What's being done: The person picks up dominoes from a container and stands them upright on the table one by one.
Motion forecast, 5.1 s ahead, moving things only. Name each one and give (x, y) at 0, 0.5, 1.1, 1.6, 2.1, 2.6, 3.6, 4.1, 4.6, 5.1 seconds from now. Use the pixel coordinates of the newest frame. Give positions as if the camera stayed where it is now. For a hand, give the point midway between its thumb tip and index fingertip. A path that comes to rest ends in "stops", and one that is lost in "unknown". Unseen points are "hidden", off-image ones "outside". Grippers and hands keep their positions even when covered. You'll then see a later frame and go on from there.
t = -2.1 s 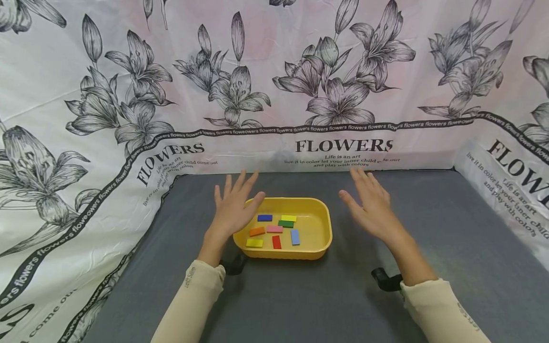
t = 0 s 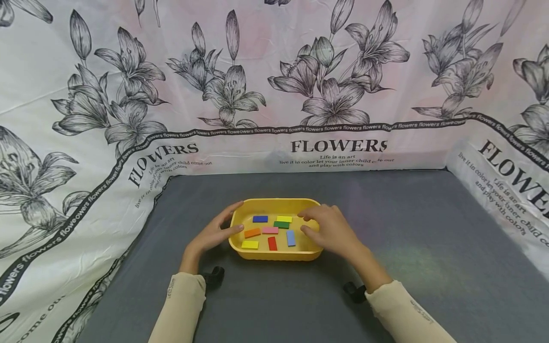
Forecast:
light blue domino: (291, 238) (291, 238) (291, 240) (292, 238) (293, 237) (293, 236) (334, 193) (337, 217) (338, 222) (339, 223)
right hand: (304, 222) (297, 232) (294, 241) (293, 240) (294, 239) (294, 238) (335, 193) (339, 217) (341, 222) (341, 223)

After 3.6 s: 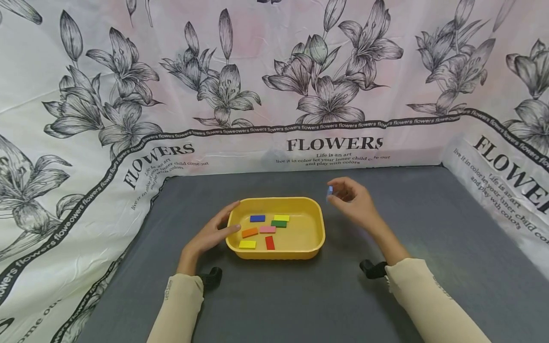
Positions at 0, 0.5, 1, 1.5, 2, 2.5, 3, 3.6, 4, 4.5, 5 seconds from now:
light blue domino: (330, 191) (333, 215) (335, 220) stops
right hand: (331, 191) (336, 215) (338, 220) (338, 221) (338, 221) (337, 219) (332, 212) (303, 216) (292, 219) (281, 225) (273, 246)

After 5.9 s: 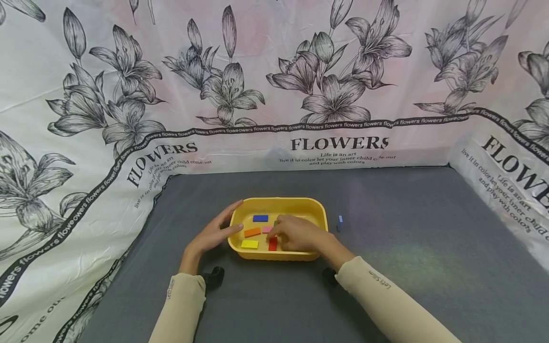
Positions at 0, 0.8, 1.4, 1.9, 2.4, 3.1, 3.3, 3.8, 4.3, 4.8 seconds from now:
red domino: (273, 244) (273, 243) (276, 240) (282, 232) (286, 213) (327, 200) (341, 202) (352, 212) (351, 222) (351, 223)
right hand: (280, 242) (275, 244) (278, 242) (284, 234) (288, 215) (329, 199) (343, 200) (354, 209) (352, 221) (352, 221)

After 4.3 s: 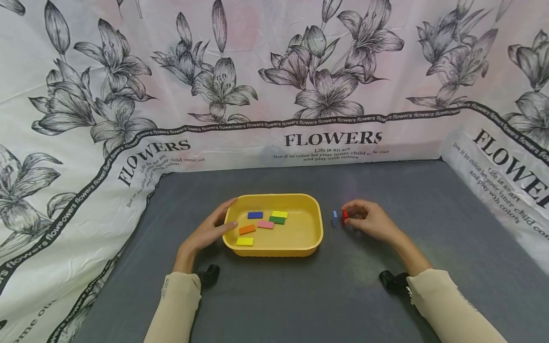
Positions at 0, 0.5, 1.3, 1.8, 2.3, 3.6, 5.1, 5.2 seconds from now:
right hand: (347, 217) (346, 217) (347, 217) (346, 216) (348, 215) (290, 210) (264, 225) (264, 225)

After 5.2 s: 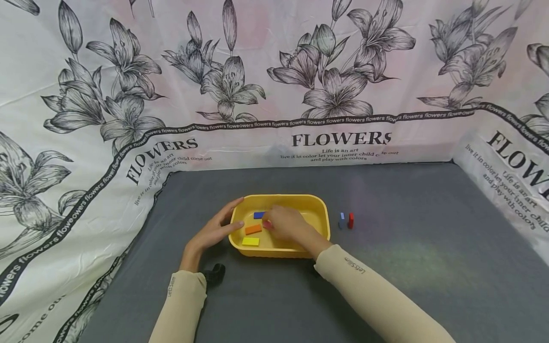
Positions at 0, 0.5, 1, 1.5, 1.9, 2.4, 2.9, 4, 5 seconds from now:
pink domino: (269, 225) (270, 225) (274, 217) (284, 207) (302, 201) (340, 193) (365, 204) (365, 220) (364, 222)
right hand: (270, 226) (275, 228) (276, 219) (286, 210) (303, 202) (343, 191) (367, 203) (367, 219) (343, 207)

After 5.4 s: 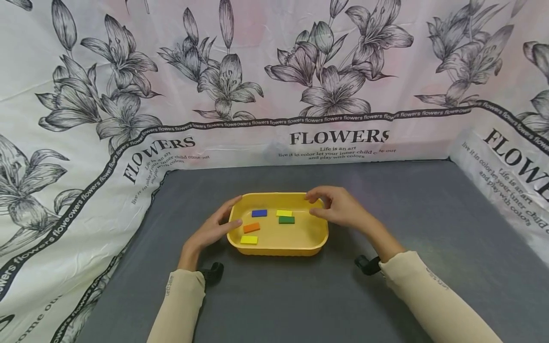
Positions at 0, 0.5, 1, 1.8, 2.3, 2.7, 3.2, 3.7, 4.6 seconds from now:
green domino: (287, 220) (287, 220) (285, 219) (285, 221) (285, 221) (286, 222) (286, 222) (281, 217) (324, 196)
right hand: (312, 206) (296, 212) (289, 220) (287, 222) (287, 222) (287, 222) (288, 224) (284, 217) (326, 197)

